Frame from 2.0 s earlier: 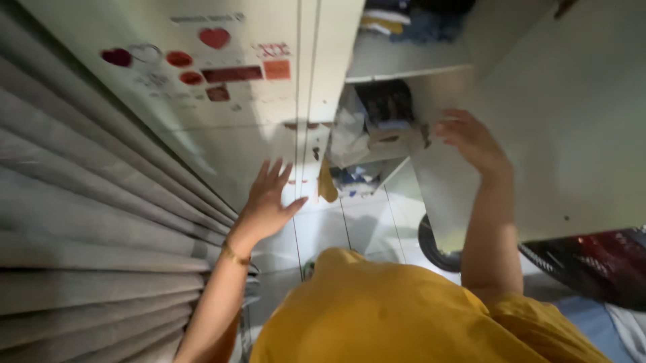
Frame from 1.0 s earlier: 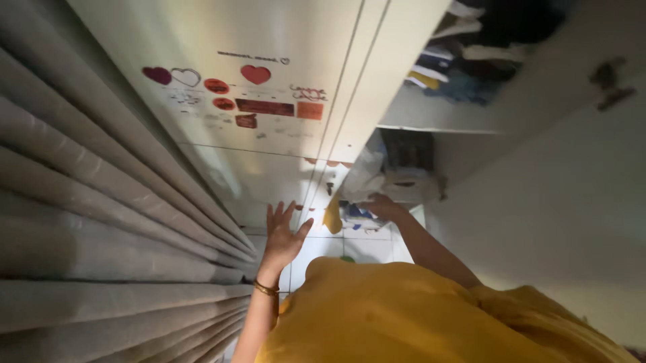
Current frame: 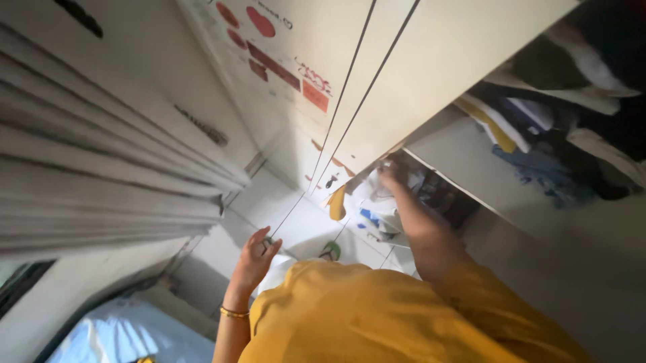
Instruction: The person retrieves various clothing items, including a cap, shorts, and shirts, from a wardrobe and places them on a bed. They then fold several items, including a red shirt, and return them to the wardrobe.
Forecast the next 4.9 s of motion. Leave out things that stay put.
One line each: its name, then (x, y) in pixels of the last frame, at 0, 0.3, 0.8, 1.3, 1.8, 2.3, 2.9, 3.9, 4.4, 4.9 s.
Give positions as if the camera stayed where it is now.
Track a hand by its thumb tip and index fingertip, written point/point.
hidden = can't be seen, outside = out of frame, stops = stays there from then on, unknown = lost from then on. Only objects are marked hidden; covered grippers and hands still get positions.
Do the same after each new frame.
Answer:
white crumpled garment: (382, 184) (377, 191) (366, 208) (292, 260) (135, 338) outside outside stops
black folded T-shirt with cartoon figures: (449, 200) (449, 200) (449, 200) (449, 200) (449, 200) (449, 200) (449, 200) (449, 200) (405, 216) (389, 230)
left hand: (279, 243)/(267, 229) (272, 261)/(263, 249) (237, 262)/(234, 244) (199, 300)/(177, 268) outside outside outside (282, 286)/(284, 269) (289, 276)/(292, 258) (285, 281)/(286, 264)
right hand: (373, 164)/(388, 156) (382, 165)/(397, 160) (385, 193)/(394, 185) (301, 229)/(298, 225) outside outside outside (399, 233)/(396, 237) (406, 216)/(415, 211) (392, 235)/(390, 232)

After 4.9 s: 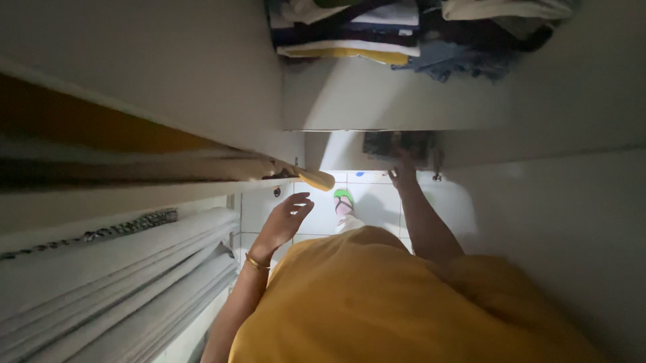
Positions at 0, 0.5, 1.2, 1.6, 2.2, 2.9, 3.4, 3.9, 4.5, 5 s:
black folded T-shirt with cartoon figures: (396, 143) (389, 164) (369, 165) (366, 171) (318, 187) (216, 266) (240, 359) outside outside outside
pale blue patterned garment: hidden hidden hidden hidden hidden (229, 302) outside outside outside outside
red folded shirt: hidden hidden (332, 168) (324, 179) (278, 230) (219, 295) hidden hidden hidden hidden
left hand: (311, 205)/(307, 195) (303, 229)/(299, 220) (312, 222)/(314, 216) (337, 182)/(317, 181) (312, 219)/(317, 207) (223, 284)/(242, 273) (265, 357)/(275, 332) outside outside outside
right hand: (399, 145)/(397, 144) (410, 154)/(401, 148) (375, 169)/(383, 159) (370, 156)/(368, 161) (349, 194)/(337, 197) (263, 234)/(260, 247) (245, 301)/(262, 311) (229, 352)/(242, 337) outside outside

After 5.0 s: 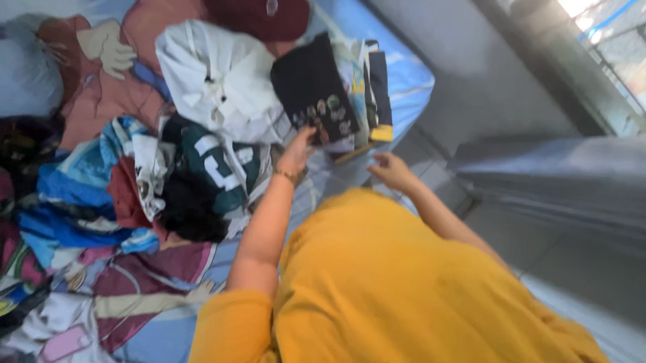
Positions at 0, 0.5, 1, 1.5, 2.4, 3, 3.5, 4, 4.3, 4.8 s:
black folded T-shirt with cartoon figures: (315, 93) (314, 88) (305, 70) (176, 33) (211, 57) stops
pale blue patterned garment: (348, 89) (348, 89) (348, 89) (348, 89) (298, 86) (74, 82) (160, 137) stops
grey folded T-shirt with blue and yellow print: (357, 81) (357, 81) (357, 81) (357, 81) (357, 81) (357, 81) (357, 81) (326, 78) (320, 62) (324, 75)
cream folded garment: hidden hidden hidden hidden hidden hidden hidden (349, 103) (349, 103) (358, 85)
left hand: (313, 130)/(315, 123) (350, 136)/(321, 99) (309, 110)/(306, 93) (170, 30)/(168, 25) (265, 78)/(267, 86) (26, 133)/outside (309, 140)/(299, 129) (326, 115)/(325, 110) (295, 95)/(298, 99) (330, 130)/(328, 97)
right hand: (368, 170)/(374, 159) (387, 160)/(388, 154) (399, 157)/(399, 154) (378, 140)/(378, 136) (388, 148)/(388, 143) (383, 142)/(384, 137) (362, 137)/(365, 142) (368, 126)/(364, 125) (368, 136)/(366, 136) (340, 117)/(335, 115)

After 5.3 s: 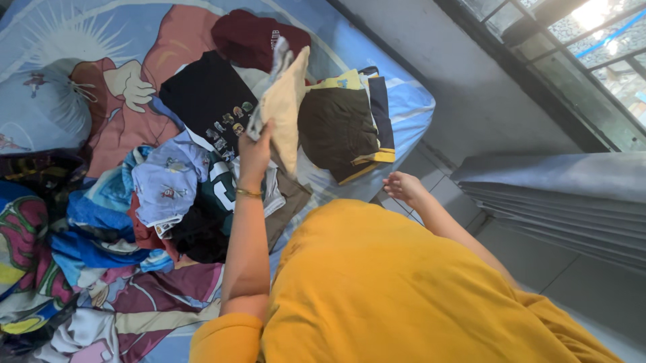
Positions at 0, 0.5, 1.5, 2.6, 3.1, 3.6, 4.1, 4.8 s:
grey folded T-shirt with blue and yellow print: (268, 89) (196, 133) (206, 185) stops
cream folded garment: (285, 109) (251, 136) hidden hidden hidden hidden hidden hidden
dark olive folded shorts: (337, 127) (337, 127) (307, 123) (430, 62) (385, 78) stops
yellow patterned shirt with blue collar: (341, 80) (341, 80) (341, 80) (341, 80) (334, 113) (361, 67) (338, 115) (342, 118)
yellow patterned folded clothes: hidden hidden hidden hidden (336, 106) (336, 106) (336, 106) (304, 124)
left hand: (272, 123)/(272, 115) (216, 131)/(211, 129) (295, 197)/(287, 190) (322, 155)/(322, 159) (337, 130)/(341, 129) (314, 143)/(320, 147) (327, 149)/(327, 152) (331, 152)/(338, 144)
right hand: (392, 173)/(388, 176) (380, 153)/(375, 157) (353, 159)/(332, 139) (441, 92)/(444, 79) (356, 145)/(349, 118) (379, 101)/(375, 78) (364, 151)/(363, 158) (369, 130)/(374, 129)

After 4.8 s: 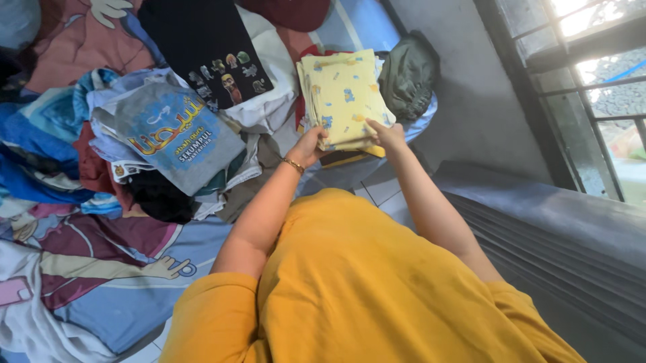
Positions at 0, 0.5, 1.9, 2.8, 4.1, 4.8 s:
yellow patterned shirt with blue collar: (345, 99) (434, 98) (328, 123) (338, 115) (209, 145) (209, 129)
yellow patterned folded clothes: (306, 96) (344, 93) (281, 124) (283, 161) (276, 154) (281, 124)
white cartoon-print pants: hidden hidden (370, 67) hidden (342, 98) (342, 97)
left hand: (326, 133)/(335, 126) (347, 119)/(346, 110) (273, 95)/(310, 95) (297, 108)/(335, 101) (175, 145)/(213, 110) (177, 157)/(189, 128)
right hand: (370, 120)/(375, 120) (453, 104)/(450, 90) (354, 140)/(345, 133) (357, 122)/(351, 102) (357, 133)/(354, 139) (346, 120)/(342, 123)

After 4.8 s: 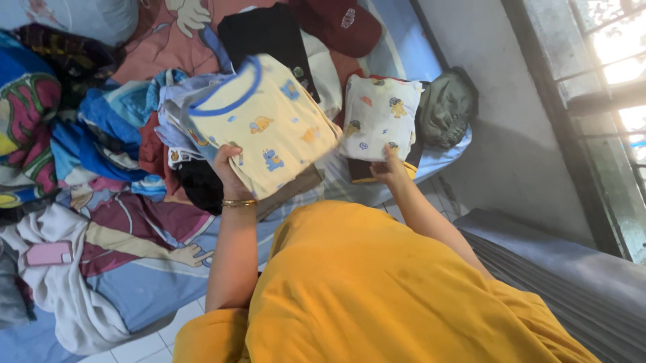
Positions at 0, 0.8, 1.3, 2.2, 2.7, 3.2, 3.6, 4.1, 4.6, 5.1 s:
yellow patterned shirt with blue collar: (262, 129) (312, 61) (332, 54) (348, 125) (320, 139) (313, 131) (324, 130) (335, 124) (360, 115) (337, 113)
white cartoon-print pants: (380, 119) (382, 99) (400, 123) (396, 149) (439, 166) (408, 139) (407, 147) (410, 146) (491, 80) (401, 106)
white cartoon-print folded tops: hidden (369, 29) (394, 38) (380, 88) (487, 141) (419, 102) (418, 110) stops
left hand: (234, 147)/(247, 125) (338, 95)/(357, 93) (348, 119)/(362, 113) (363, 145)/(370, 130) (311, 141)/(317, 142) (296, 136)/(303, 129) (308, 132)/(314, 125) (320, 126)/(327, 116) (335, 104)/(350, 100) (345, 95)/(368, 93)
right hand: (381, 140)/(377, 143) (357, 193)/(368, 165) (419, 164)/(407, 155) (409, 173)/(400, 163) (448, 163)/(476, 131) (420, 165)/(445, 143) (413, 170)/(415, 176) (421, 160)/(419, 159) (524, 119)/(517, 88) (456, 139)/(441, 117)

